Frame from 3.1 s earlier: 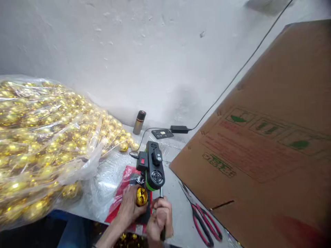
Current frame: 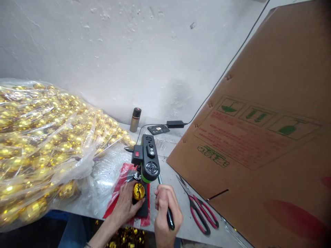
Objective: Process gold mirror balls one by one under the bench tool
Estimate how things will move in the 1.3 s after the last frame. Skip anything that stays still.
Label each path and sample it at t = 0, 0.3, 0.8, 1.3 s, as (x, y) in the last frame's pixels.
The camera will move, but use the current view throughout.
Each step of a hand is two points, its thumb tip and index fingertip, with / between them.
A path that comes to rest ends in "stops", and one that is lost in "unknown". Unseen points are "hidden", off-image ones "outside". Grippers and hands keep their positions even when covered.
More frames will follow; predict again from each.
black bench tool lever: (167, 206) (164, 209) (162, 212) (162, 212)
right hand: (164, 190)/(153, 201) (160, 196)/(151, 207) (159, 200)/(149, 207) (158, 201)/(150, 208)

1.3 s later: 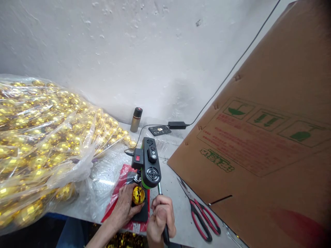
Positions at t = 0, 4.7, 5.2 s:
black bench tool lever: (163, 219) (171, 207) (171, 207)
clear plastic bag of gold balls: (49, 146) (18, 157) (14, 157)
left hand: (139, 203)/(138, 187) (94, 180)/(101, 173) (89, 185)/(99, 176)
right hand: (160, 207)/(150, 214) (77, 224)/(80, 200) (75, 236)/(80, 213)

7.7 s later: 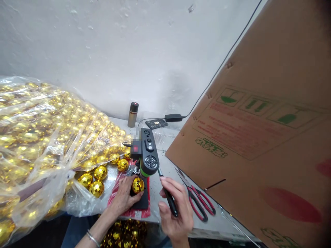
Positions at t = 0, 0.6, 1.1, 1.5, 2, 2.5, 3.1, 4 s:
gold mirror ball: (138, 185) (139, 185) (138, 185) (138, 185) (137, 185) (136, 185) (125, 235) hidden
gold mirror ball: (123, 165) (123, 165) (123, 165) (123, 165) (123, 165) (123, 165) (123, 166) (133, 183)
black bench tool lever: (169, 196) (159, 197) (158, 197) (156, 198) (156, 200) (146, 199) (158, 201) (171, 204)
left hand: (139, 191)/(138, 177) (139, 193)/(139, 179) (139, 193)/(139, 180) (139, 194)/(139, 179) (139, 193)/(139, 179) (141, 192)/(140, 179) (125, 173)/(123, 163) (136, 186)/(132, 174)
right hand: (161, 201)/(158, 183) (162, 198)/(153, 206) (161, 199)/(152, 206) (161, 198)/(152, 205) (162, 197)/(152, 205) (152, 201)/(145, 203) (163, 185)/(154, 200) (164, 182)/(157, 197)

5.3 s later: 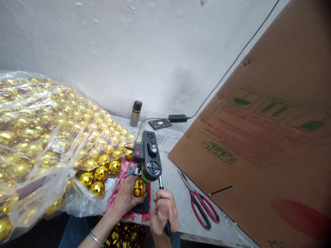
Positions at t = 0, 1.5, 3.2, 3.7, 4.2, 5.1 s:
gold mirror ball: (115, 167) (115, 167) (128, 179) (135, 185) (138, 187) (139, 189)
black bench tool lever: (164, 208) (164, 207) (171, 205) (170, 207) (170, 207) (165, 210)
left hand: (143, 193)/(140, 183) (142, 192)/(140, 182) (130, 174)/(127, 167) (137, 187)/(133, 176) (140, 192)/(139, 179) (142, 195)/(141, 185)
right hand: (162, 202)/(152, 209) (164, 201)/(153, 209) (168, 189)/(159, 206) (166, 193)/(157, 206) (165, 194)/(156, 206) (162, 203)/(152, 210)

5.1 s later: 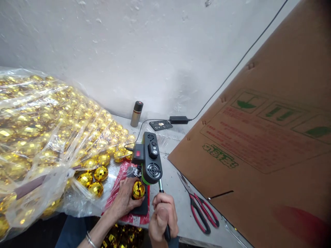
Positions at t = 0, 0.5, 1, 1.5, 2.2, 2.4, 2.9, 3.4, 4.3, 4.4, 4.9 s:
gold mirror ball: (138, 190) (138, 190) (138, 189) (139, 189) (140, 190) (132, 204) hidden hidden hidden hidden hidden
gold mirror ball: (101, 174) (101, 174) (101, 174) (101, 174) (101, 174) (101, 174) (106, 169) (116, 169) (132, 183) (132, 183) (135, 187)
black bench tool lever: (164, 214) (164, 213) (164, 213) (164, 212) (174, 209) (171, 211) (167, 211) (168, 211) (171, 210) (172, 209) (174, 208)
left hand: (140, 197)/(139, 186) (140, 197)/(140, 183) (140, 197)/(140, 182) (140, 197)/(140, 182) (139, 200)/(140, 183) (132, 211)/(130, 185) (106, 173)/(106, 165) (120, 172)/(119, 161) (138, 183)/(131, 175) (138, 184)/(132, 175) (139, 193)/(136, 179)
right hand: (161, 207)/(151, 213) (161, 207)/(152, 213) (161, 207)/(151, 213) (163, 206)/(151, 213) (168, 195)/(158, 207) (169, 192)/(158, 205) (165, 199)/(155, 213) (165, 197)/(156, 215) (168, 193)/(158, 209) (168, 193)/(158, 208) (171, 191)/(159, 208)

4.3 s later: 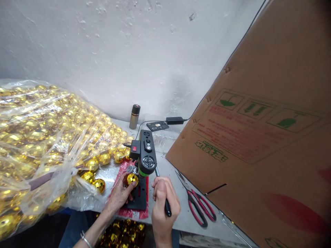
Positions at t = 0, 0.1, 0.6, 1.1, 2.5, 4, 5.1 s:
gold mirror ball: (131, 180) (132, 180) (134, 184) (137, 186) (137, 186) (137, 187) hidden
gold mirror ball: (99, 186) (99, 186) (99, 186) (99, 186) (99, 186) (99, 186) (112, 178)
black bench tool lever: (163, 196) (164, 195) (165, 193) (163, 198) (159, 203) (162, 199) (162, 196)
left hand: (137, 180)/(131, 174) (137, 181)/(131, 174) (138, 190)/(135, 178) (137, 193)/(138, 180) (137, 195)/(139, 182) (139, 197)/(139, 181) (116, 176)/(114, 171)
right hand: (160, 182)/(152, 196) (161, 182)/(152, 195) (162, 179)/(153, 194) (161, 187)/(152, 201) (157, 198)/(147, 204) (159, 190)/(151, 199) (159, 183)/(152, 199)

